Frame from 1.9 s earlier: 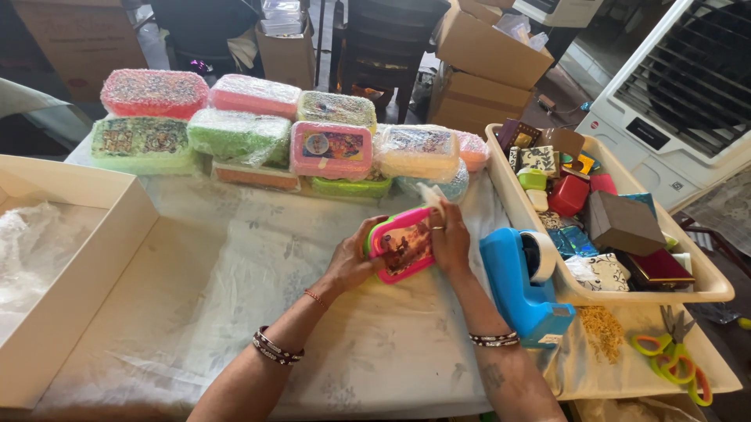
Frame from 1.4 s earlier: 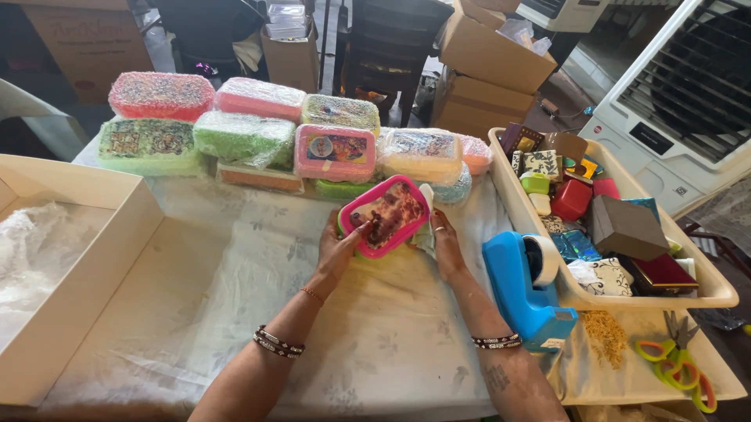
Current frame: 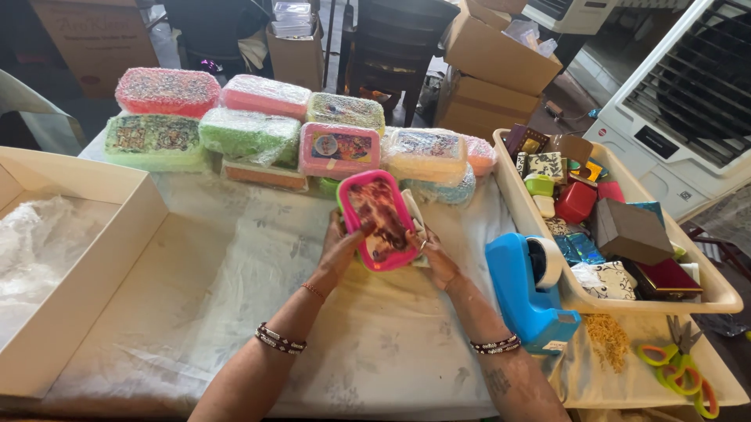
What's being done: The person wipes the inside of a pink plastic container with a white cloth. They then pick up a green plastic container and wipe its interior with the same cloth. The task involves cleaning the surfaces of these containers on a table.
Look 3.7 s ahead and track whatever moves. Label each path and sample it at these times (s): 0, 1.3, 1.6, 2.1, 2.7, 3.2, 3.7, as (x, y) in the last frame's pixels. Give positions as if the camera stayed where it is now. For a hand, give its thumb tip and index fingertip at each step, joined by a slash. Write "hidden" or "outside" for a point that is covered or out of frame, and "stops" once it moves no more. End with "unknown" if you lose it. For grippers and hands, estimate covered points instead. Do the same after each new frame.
green lunch box with pink picture lid: (379, 219) (400, 247) (410, 243) (393, 236) (387, 234) (369, 217) (398, 240)
white cloth: (414, 217) (413, 201) (447, 199) (434, 202) (429, 197) (424, 214) (437, 202)
left hand: (372, 228)/(356, 209) (398, 263)/(385, 219) (399, 259)/(382, 216) (367, 225)/(364, 206) (352, 223)/(355, 207) (335, 214)/(336, 203) (375, 235)/(381, 222)
right hand: (414, 232)/(408, 219) (413, 227)/(415, 202) (451, 211)/(445, 208) (451, 211)/(432, 206) (444, 213)/(425, 211) (431, 217)/(417, 209) (450, 213)/(435, 207)

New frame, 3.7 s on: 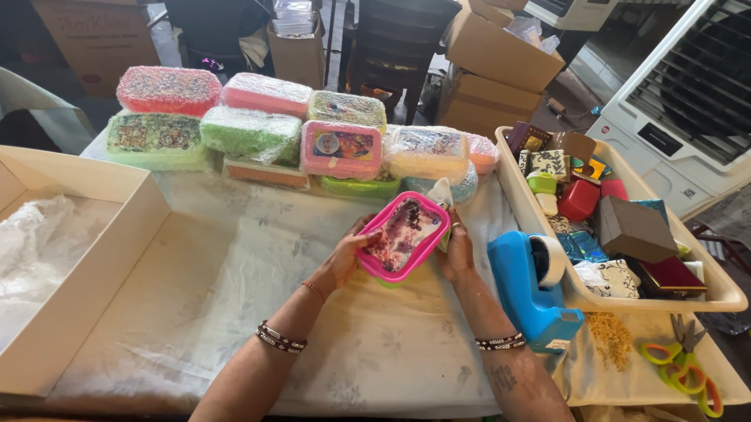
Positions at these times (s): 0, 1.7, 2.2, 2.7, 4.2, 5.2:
green lunch box with pink picture lid: (401, 237) (382, 226) (384, 224) (386, 224) (366, 217) (408, 237)
white cloth: (441, 199) (418, 210) (421, 207) (422, 207) (421, 219) (435, 204)
right hand: (454, 211)/(439, 204) (405, 226)/(406, 211) (407, 223)/(408, 208) (409, 223)/(409, 209) (417, 229)/(413, 217) (431, 222)/(436, 196)

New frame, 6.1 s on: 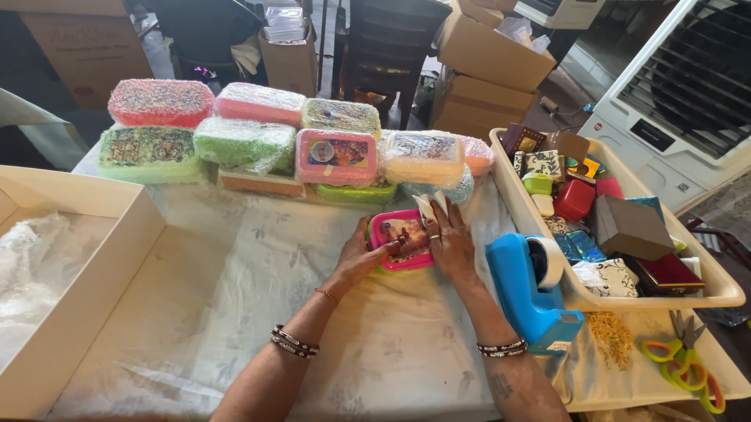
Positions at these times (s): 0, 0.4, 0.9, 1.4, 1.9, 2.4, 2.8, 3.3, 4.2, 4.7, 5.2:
green lunch box with pink picture lid: (405, 239) (417, 239) (411, 240) (408, 242) (405, 239) (419, 238) (408, 241) (417, 244) (417, 238) (415, 238) (422, 237)
white cloth: (429, 205) (394, 224) (453, 205) (404, 220) (432, 203) (392, 225) (403, 235) (403, 239) (405, 234) stops
cream lunch box in plastic wrap: (422, 158) (422, 158) (422, 158) (422, 158) (422, 158) (422, 158) (422, 158) (421, 163) (440, 129) (419, 132) (417, 135)
right hand: (428, 221)/(432, 199) (395, 247)/(395, 216) (450, 218)/(455, 201) (403, 239)/(405, 212) (432, 227)/(436, 203) (391, 253)/(407, 210) (428, 224)/(429, 207) (459, 174)/(465, 177) (472, 129)/(478, 138) (444, 135)/(456, 144) (454, 166)/(454, 158)

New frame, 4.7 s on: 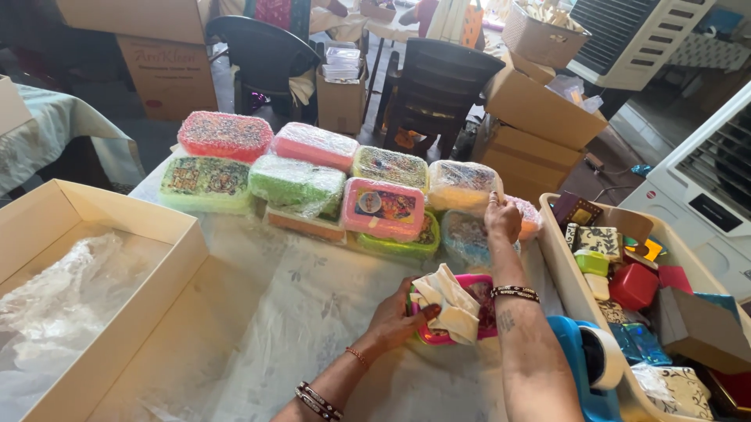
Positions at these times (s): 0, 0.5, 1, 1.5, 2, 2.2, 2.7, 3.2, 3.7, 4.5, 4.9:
white cloth: (447, 301) (448, 301) (443, 302) (446, 305) (441, 306) (442, 307) (441, 310) (442, 310) (442, 305) (439, 302) (444, 281)
left hand: (439, 309)/(425, 280) (439, 311)/(429, 286) (433, 311)/(425, 286) (433, 314)/(425, 290) (431, 316)/(422, 292) (431, 315)/(422, 292) (431, 316)/(421, 292) (431, 318)/(421, 292) (431, 315)/(422, 290) (428, 314)/(419, 291) (424, 318)/(413, 280)
right hand: (492, 192)/(503, 202) (504, 234)/(505, 225) outside outside outside outside outside outside outside (459, 358)/(463, 323) (434, 294)/(436, 266)

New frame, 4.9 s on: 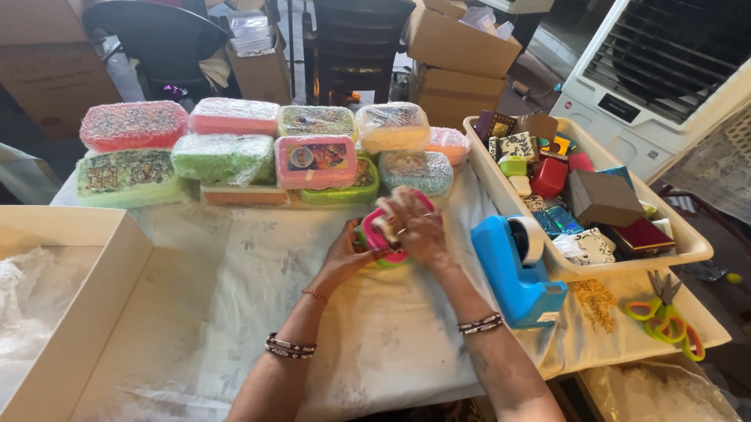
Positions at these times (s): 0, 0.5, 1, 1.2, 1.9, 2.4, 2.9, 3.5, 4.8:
green lunch box with pink picture lid: (397, 229) (390, 227) (409, 238) (408, 238) (402, 237) (404, 232) (391, 232) (401, 236) (384, 220)
white cloth: (392, 211) (422, 205) (385, 226) (441, 202) (437, 212) (361, 231) (426, 198) (431, 198) (456, 200)
left hand: (382, 248)/(367, 219) (381, 241)/(351, 209) (400, 258)/(386, 225) (401, 258)/(382, 216) (390, 259)/(376, 222) (377, 241)/(365, 211) (376, 237)/(363, 213) (374, 234)/(364, 226) (366, 226)/(350, 212)
right hand: (386, 225)/(383, 200) (425, 214)/(426, 200) (395, 226)/(389, 210) (446, 204)/(441, 199) (449, 201)/(433, 204) (369, 247)/(370, 219) (423, 206)/(425, 195) (441, 207)/(427, 199) (442, 206)/(448, 200)

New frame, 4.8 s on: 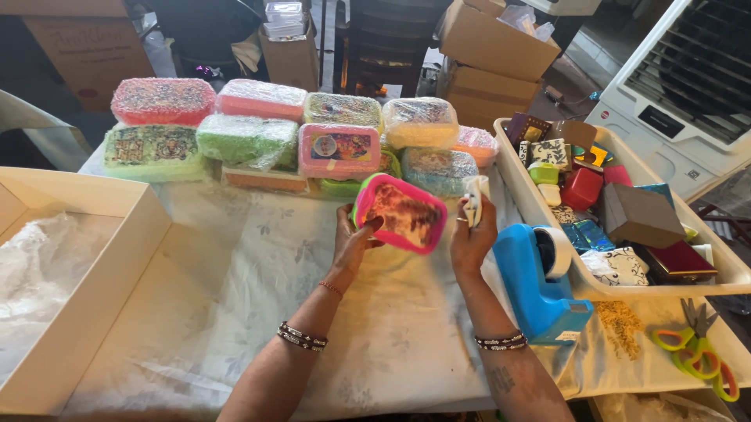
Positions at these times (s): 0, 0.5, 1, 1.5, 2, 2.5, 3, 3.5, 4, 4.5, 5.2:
green lunch box with pink picture lid: (399, 213) (409, 224) (402, 228) (417, 240) (410, 234) (405, 235) (402, 225) (405, 233) (397, 215) (387, 202) (399, 230)
white cloth: (474, 198) (399, 211) (439, 199) (419, 209) (451, 196) (421, 198) (442, 197) (439, 195) (440, 211) (420, 219) (436, 205)
left hand: (380, 218)/(365, 203) (404, 243)/(379, 198) (390, 229)/(366, 203) (415, 262)/(399, 219) (404, 246)/(384, 205) (399, 237)/(386, 216) (380, 221)/(375, 208) (371, 220)/(375, 212) (371, 218)/(359, 207) (375, 219)/(368, 205) (365, 211)/(356, 194)
right hand: (459, 204)/(465, 198) (402, 221)/(406, 194) (443, 206)/(447, 196) (423, 219)/(423, 209) (456, 207)/(454, 204) (416, 215)/(418, 195) (456, 203)/(442, 198) (456, 211)/(441, 204) (449, 203)/(430, 196) (425, 213)/(408, 204) (432, 213)/(428, 202)

